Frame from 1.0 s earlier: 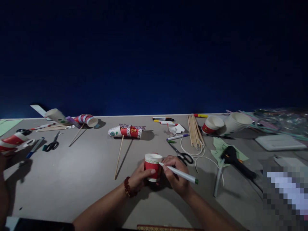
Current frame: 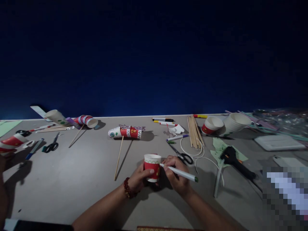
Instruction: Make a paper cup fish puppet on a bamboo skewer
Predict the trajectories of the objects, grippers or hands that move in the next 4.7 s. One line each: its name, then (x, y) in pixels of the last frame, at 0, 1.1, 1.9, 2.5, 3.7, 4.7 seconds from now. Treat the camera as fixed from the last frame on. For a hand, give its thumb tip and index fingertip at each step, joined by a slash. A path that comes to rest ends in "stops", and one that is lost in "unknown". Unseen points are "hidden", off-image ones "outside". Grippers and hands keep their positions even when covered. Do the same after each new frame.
left hand: (154, 171)/(157, 158) (152, 168)/(156, 159) (152, 168)/(156, 159) (150, 168)/(158, 162) (152, 169)/(157, 161) (151, 168)/(158, 165)

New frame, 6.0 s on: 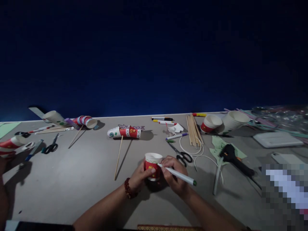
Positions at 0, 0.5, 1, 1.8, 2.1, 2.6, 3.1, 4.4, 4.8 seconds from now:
red and white paper cup: (153, 166) (153, 166) (152, 166) (152, 164) (151, 158) (149, 146) stops
white marker with green end: (177, 174) (177, 173) (179, 171) (183, 167) (180, 163) (170, 145) stops
left hand: (154, 169)/(157, 157) (155, 169)/(157, 158) (154, 168)/(157, 158) (152, 166)/(156, 157) (150, 158)/(155, 151) (153, 147)/(154, 142) stops
right hand: (165, 167)/(164, 169) (165, 167)/(164, 168) (166, 165)/(165, 167) (170, 160)/(169, 162) (166, 157)/(165, 157) (160, 142)/(159, 142) (159, 144)/(159, 145) stops

